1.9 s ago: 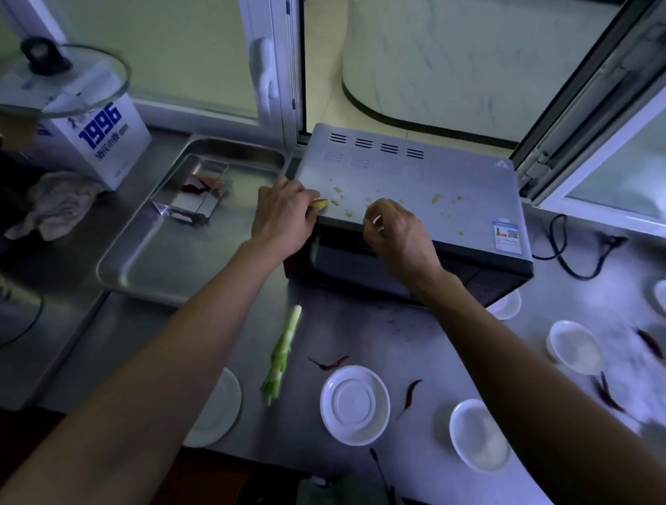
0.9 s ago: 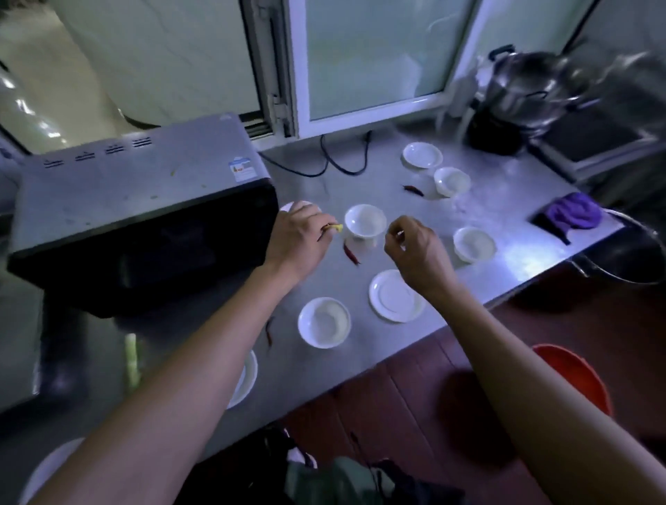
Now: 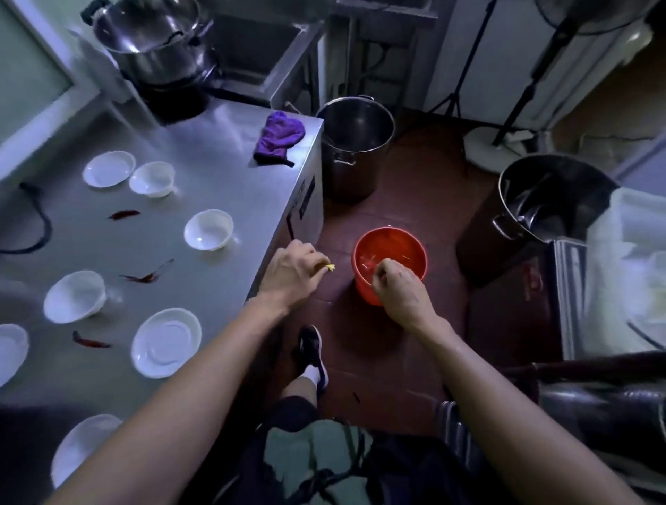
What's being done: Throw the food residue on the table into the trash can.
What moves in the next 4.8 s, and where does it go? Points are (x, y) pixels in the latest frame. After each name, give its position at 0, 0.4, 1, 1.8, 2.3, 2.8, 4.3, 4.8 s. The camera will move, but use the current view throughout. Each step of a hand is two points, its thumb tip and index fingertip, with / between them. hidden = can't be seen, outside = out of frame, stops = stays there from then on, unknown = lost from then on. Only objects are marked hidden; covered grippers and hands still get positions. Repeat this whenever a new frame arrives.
yellow food scrap: (330, 268) (354, 228) (379, 224) (385, 261) (385, 262) hidden hidden hidden
small pale food scrap: (379, 278) (382, 245) (402, 235) hidden hidden hidden hidden hidden
left hand: (327, 266)/(325, 261) (352, 226)/(351, 224) (379, 223)/(378, 222) (385, 261)/(385, 260) (384, 261)/(385, 260) (383, 265)/(383, 264) (322, 193)/(313, 189) (199, 324)/(188, 315)
right hand: (375, 276)/(378, 280) (386, 242)/(391, 244) (407, 234)/(409, 236) (397, 268)/(398, 270) (396, 267)/(395, 267) (396, 271)/(393, 269) (358, 192)/(348, 176) (246, 288)/(228, 272)

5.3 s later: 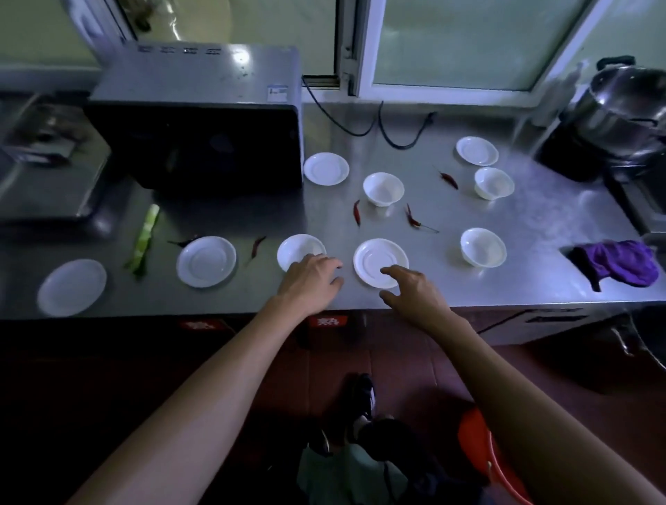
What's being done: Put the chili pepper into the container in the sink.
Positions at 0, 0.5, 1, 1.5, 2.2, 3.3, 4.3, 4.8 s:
curved dried red chili: (185, 243) (185, 243) (185, 243) (185, 243) (197, 241) (186, 245) (129, 267) (5, 292)
slender dried red chili: (256, 247) (256, 247) (256, 247) (256, 247) (254, 252) (238, 245) (180, 243) (56, 253)
left hand: (340, 276)/(340, 263) (305, 261)/(297, 242) (313, 263)/(298, 238) (254, 242)/(249, 239) (188, 237)/(191, 238) (177, 233)/(171, 248) (120, 263)/(124, 263) outside
right hand: (385, 294)/(385, 269) (342, 262)/(338, 244) (338, 248)/(332, 235) (287, 240)/(281, 230) (258, 246)/(252, 246) (247, 242)/(245, 246) (187, 241)/(184, 243) (59, 251)/(58, 251)

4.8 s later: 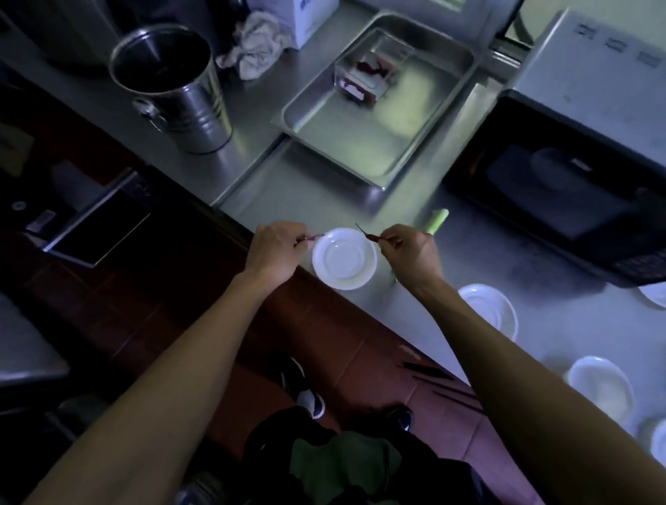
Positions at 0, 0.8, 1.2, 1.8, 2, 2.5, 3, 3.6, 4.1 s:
curved dried red chili: (306, 237) (288, 167) (316, 122) (362, 75) (367, 81) (369, 94) (369, 94) (369, 94) hidden
slender dried red chili: (375, 237) (347, 156) (369, 115) (387, 85) (388, 86) (376, 63) (365, 75) (365, 75) hidden
left hand: (309, 241)/(308, 243) (286, 163)/(289, 163) (318, 112)/(320, 109) (363, 57)/(366, 56) (367, 61)/(370, 59) (349, 55)/(353, 55) (347, 57)/(350, 57) (381, 91)/(387, 87) (429, 175)/(438, 173)
right hand: (385, 243)/(382, 240) (354, 159)/(351, 156) (376, 116)/(374, 113) (392, 83)/(391, 83) (392, 82)/(391, 83) (381, 57)/(378, 56) (378, 66)/(382, 58) (399, 124)/(410, 118) (447, 220)/(464, 212)

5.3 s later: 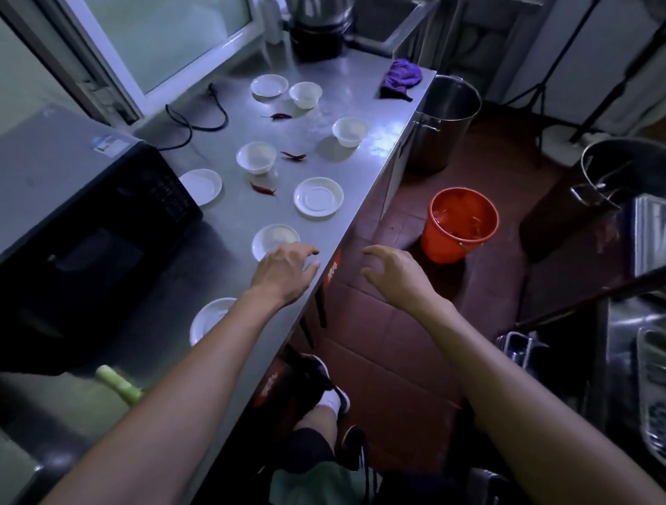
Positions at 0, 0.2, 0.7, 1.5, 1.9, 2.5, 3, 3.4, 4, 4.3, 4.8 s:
dried red chili: (262, 190) (262, 190) (262, 190) (264, 191) (266, 192) (258, 188) (249, 228) (248, 350) outside outside outside
pointed dried red chili: (295, 157) (295, 157) (295, 157) (295, 157) (291, 157) (289, 169) (268, 208) (259, 296) (214, 489) outside (22, 485)
left hand: (316, 260)/(315, 251) (303, 231)/(302, 225) (263, 195)/(263, 192) (262, 194)/(268, 190) (265, 194)/(261, 191) (258, 189)/(257, 189) (248, 232)/(245, 227) (252, 361)/(246, 351) outside outside outside
right hand: (365, 271)/(365, 250) (348, 243)/(346, 224) (310, 196)/(307, 185) (303, 158)/(296, 154) (303, 154)/(296, 156) (301, 161)/(300, 166) (281, 199)/(276, 200) (280, 284)/(273, 287) (237, 457)/(229, 467) (163, 489)/(156, 499) (40, 463)/(27, 473)

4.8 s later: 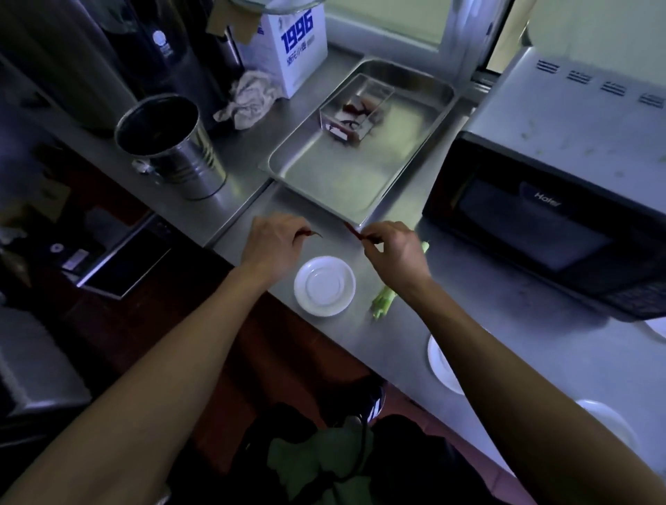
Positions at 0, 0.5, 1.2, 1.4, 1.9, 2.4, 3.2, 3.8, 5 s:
dried red chili: (306, 232) (326, 184) (332, 109) (341, 100) (346, 104) (337, 101) hidden hidden hidden
pointed dried red chili: (356, 232) (367, 187) (346, 127) (354, 122) (359, 109) (343, 94) hidden hidden hidden
left hand: (300, 236)/(307, 233) (321, 186)/(326, 184) (329, 110)/(338, 105) (337, 103)/(346, 98) (345, 104)/(352, 100) (323, 101)/(326, 99) (325, 107)/(332, 102) (345, 180)/(360, 171) outside
right hand: (369, 243)/(364, 236) (378, 200)/(375, 194) (352, 138)/(353, 136) (359, 134)/(360, 130) (364, 121)/(366, 118) (348, 100)/(348, 98) (350, 120)/(356, 114) (371, 209)/(385, 200) outside

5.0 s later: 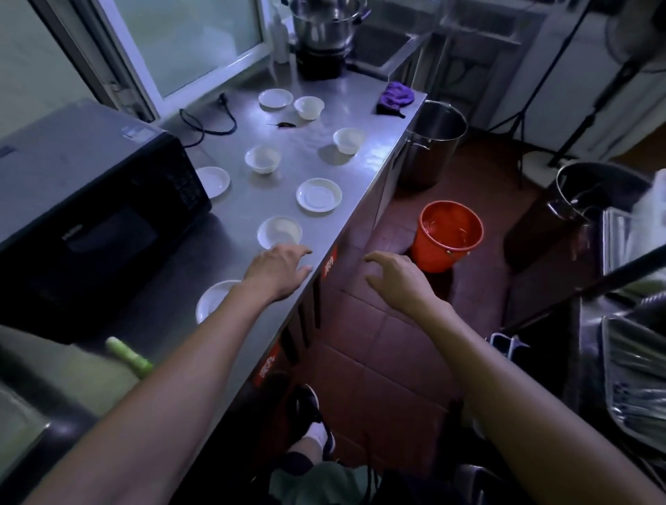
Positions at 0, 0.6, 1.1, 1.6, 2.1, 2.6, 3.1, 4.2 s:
plump dried red chili: (285, 125) (285, 125) (285, 125) (285, 125) (285, 125) (285, 125) (280, 125) (276, 142)
left hand: (310, 266)/(309, 250) (341, 203)/(339, 193) (381, 162)/(374, 159) (356, 148)/(349, 146) (315, 123)/(308, 122) (282, 123)/(274, 125) (284, 122)/(276, 126) (293, 152)/(284, 151)
right hand: (369, 276)/(367, 259) (384, 214)/(384, 201) (429, 165)/(425, 160) (393, 141)/(387, 136) (347, 112)/(339, 109) (302, 120)/(294, 117) (292, 117)/(284, 120) (289, 133)/(280, 138)

